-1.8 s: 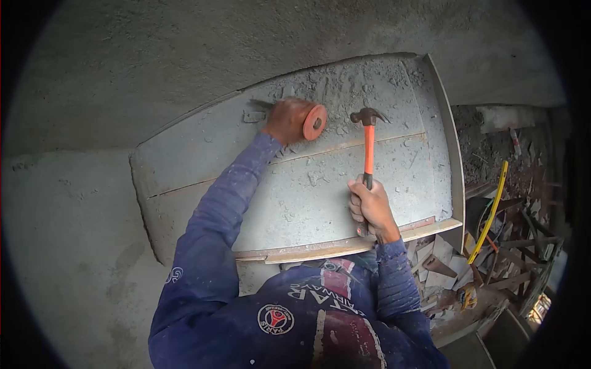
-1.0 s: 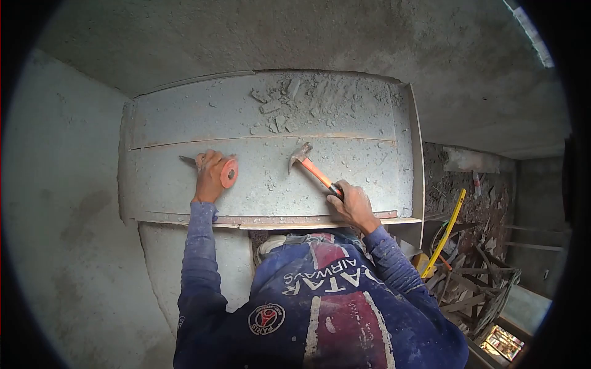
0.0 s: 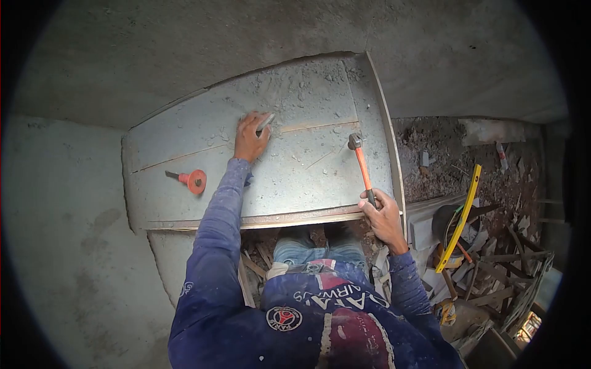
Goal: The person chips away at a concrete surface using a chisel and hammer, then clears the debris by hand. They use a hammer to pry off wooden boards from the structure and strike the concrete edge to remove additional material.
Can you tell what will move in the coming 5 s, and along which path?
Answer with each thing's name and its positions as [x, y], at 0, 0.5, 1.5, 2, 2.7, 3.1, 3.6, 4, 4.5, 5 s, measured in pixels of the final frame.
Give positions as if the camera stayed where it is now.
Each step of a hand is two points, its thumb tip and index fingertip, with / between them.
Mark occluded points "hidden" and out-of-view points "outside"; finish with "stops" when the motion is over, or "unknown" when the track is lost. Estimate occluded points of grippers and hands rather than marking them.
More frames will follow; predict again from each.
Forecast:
claw hammer with orange and black handle: [365, 173] [364, 199] [407, 291] [400, 257] [384, 246] [390, 276] [387, 287] [385, 283] [387, 285] [350, 151]
chisel with orange hand guard: [189, 180] [189, 180] [189, 180] [159, 176] [150, 171] stops
handful of concrete rubble: [300, 90] [300, 90] [300, 90] [300, 90] [262, 130] [270, 133] stops
left hand: [268, 126]/[267, 112] [267, 133]/[263, 122] [311, 242]/[302, 219] [186, 160]/[172, 152] [247, 119]/[239, 103] [268, 87]/[252, 77] [354, 84]/[361, 72] [359, 77]/[362, 70] [318, 93]/[329, 88] [265, 177]/[254, 125]
right hand: [362, 203]/[364, 200] [351, 225]/[354, 221] [389, 300]/[393, 296] [384, 265]/[382, 265] [361, 258]/[367, 255] [364, 283]/[372, 281] [364, 293]/[371, 293] [363, 289]/[367, 291] [364, 291]/[371, 290] [342, 175]/[357, 170]

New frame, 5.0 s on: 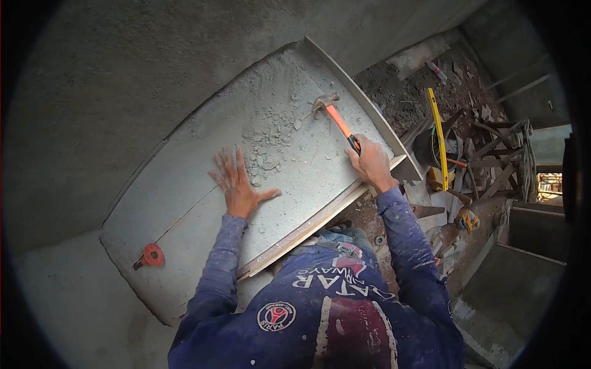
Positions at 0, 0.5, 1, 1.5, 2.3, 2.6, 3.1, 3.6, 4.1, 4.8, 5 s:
handful of concrete rubble: [270, 143] [270, 143] [270, 143] [270, 143] [261, 140] [266, 143] [379, 182] hidden hidden hidden hidden
small concrete fragment: hidden hidden hidden hidden [278, 188] [278, 188] [278, 188] [278, 188] [271, 191] [257, 196] [299, 276]
left hand: [277, 193]/[243, 148] [233, 140]/[192, 141] [208, 114]/[192, 115] [217, 105]/[205, 101] [248, 125]/[248, 114] [247, 123]/[254, 112] [363, 165]/[371, 148] [381, 204]/[373, 197] [295, 170]/[269, 152] [270, 193]/[266, 201] [309, 269]/[310, 275]
right hand: [348, 151]/[357, 141] [288, 83]/[299, 63] [241, 84]/[253, 67] [242, 92]/[245, 75] [260, 124]/[254, 114] [270, 120]/[257, 117] [386, 159]/[371, 152] [394, 189]/[382, 192] [398, 217]/[397, 219] [392, 214]/[391, 212] [402, 214]/[402, 215]

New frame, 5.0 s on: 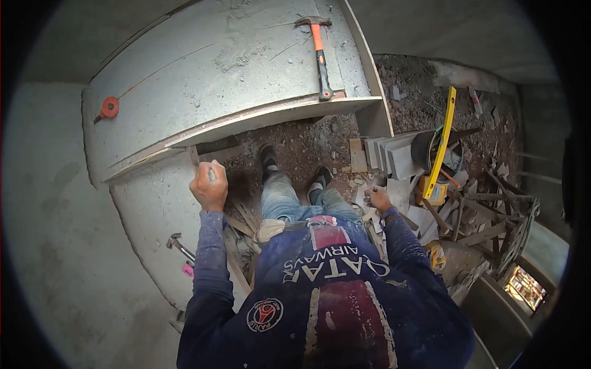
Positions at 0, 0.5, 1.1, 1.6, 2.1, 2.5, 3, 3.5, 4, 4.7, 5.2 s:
claw hammer with orange and black handle: [320, 54] [320, 54] [321, 27] outside outside [323, 30] [377, 40] [404, 30] [364, 4] [377, 31] [368, 13]
left hand: [216, 161]/[214, 169] [249, 233]/[248, 241] [75, 30]/[69, 24] unknown
right hand: [364, 188]/[364, 190] [337, 170]/[335, 162] [317, 34]/[319, 29] outside outside/[241, 2] outside/[294, 3] [345, 3]/[345, 10] [371, 7]/[370, 12] outside outside/[344, 5] outside/[329, 1]

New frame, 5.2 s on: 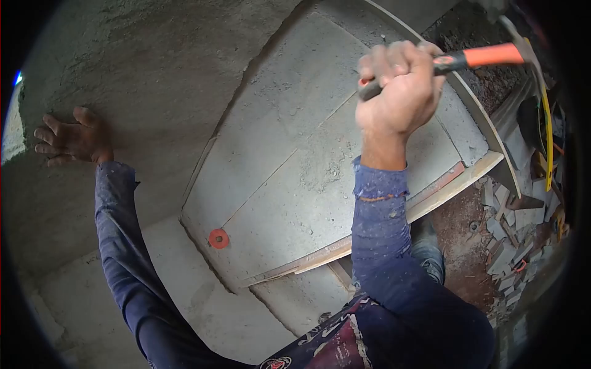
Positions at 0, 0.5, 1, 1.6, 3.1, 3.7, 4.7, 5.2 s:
claw hammer with orange and black handle: [462, 60] [389, 44] [373, 42] [406, 24] [333, 89] [325, 84] hidden [407, 26]
right hand: [399, 52]/[400, 69] [346, 69]/[358, 84] [350, 67]/[352, 77] [372, 56]/[383, 67] [302, 98]/[306, 106] [308, 105]/[308, 109] [529, 66]/[528, 91] [377, 68]/[393, 79]

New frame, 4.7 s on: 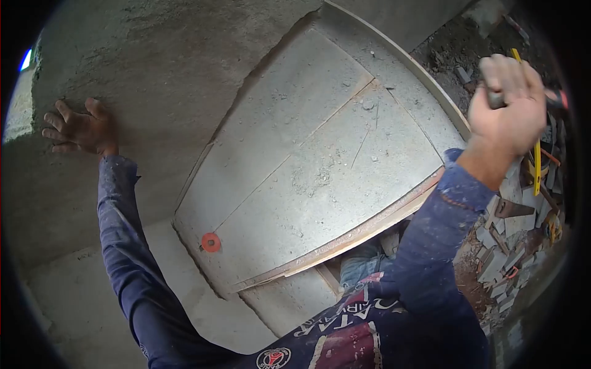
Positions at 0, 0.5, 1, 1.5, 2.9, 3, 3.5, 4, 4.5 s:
claw hammer with orange and black handle: hidden [387, 44] [282, 105] [298, 96] [246, 136] [299, 84] [248, 128] [350, 109] [501, 77]
right hand: [501, 70]/[501, 93] [361, 79]/[374, 89] [268, 131]/[277, 132] [258, 129]/[264, 133] [242, 161]/[252, 157] [295, 121]/[301, 116] [248, 131]/[253, 130] [293, 114]/[299, 123] [485, 61]/[481, 74]

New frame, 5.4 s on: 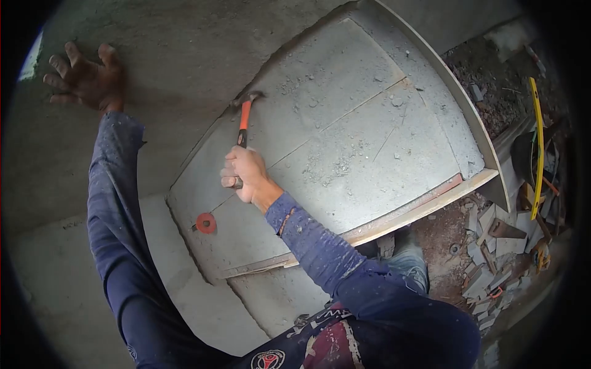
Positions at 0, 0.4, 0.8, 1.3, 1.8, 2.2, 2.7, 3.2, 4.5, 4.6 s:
claw hammer with orange and black handle: [244, 130] [531, 146] [231, 139] [320, 132] [243, 161] [202, 179] [237, 109] [220, 129] [261, 78] [255, 117]
left hand: [109, 44]/[73, 42] [106, 39]/[74, 39] [104, 50]/[62, 51] [234, 295]/[228, 292] [368, 260]/[363, 256] [413, 268]/[411, 264] [425, 267]/[425, 265] [414, 263]/[415, 259] [428, 263]/[429, 260] [440, 263]/[442, 261]
right hand: [232, 148]/[240, 151] [482, 85]/[476, 107] [233, 176]/[237, 173] [344, 159]/[355, 150] [161, 298]/[160, 289] [203, 176]/[198, 161] [229, 104]/[224, 88] [215, 125]/[209, 109] [245, 77]/[236, 61] [248, 118]/[240, 96]

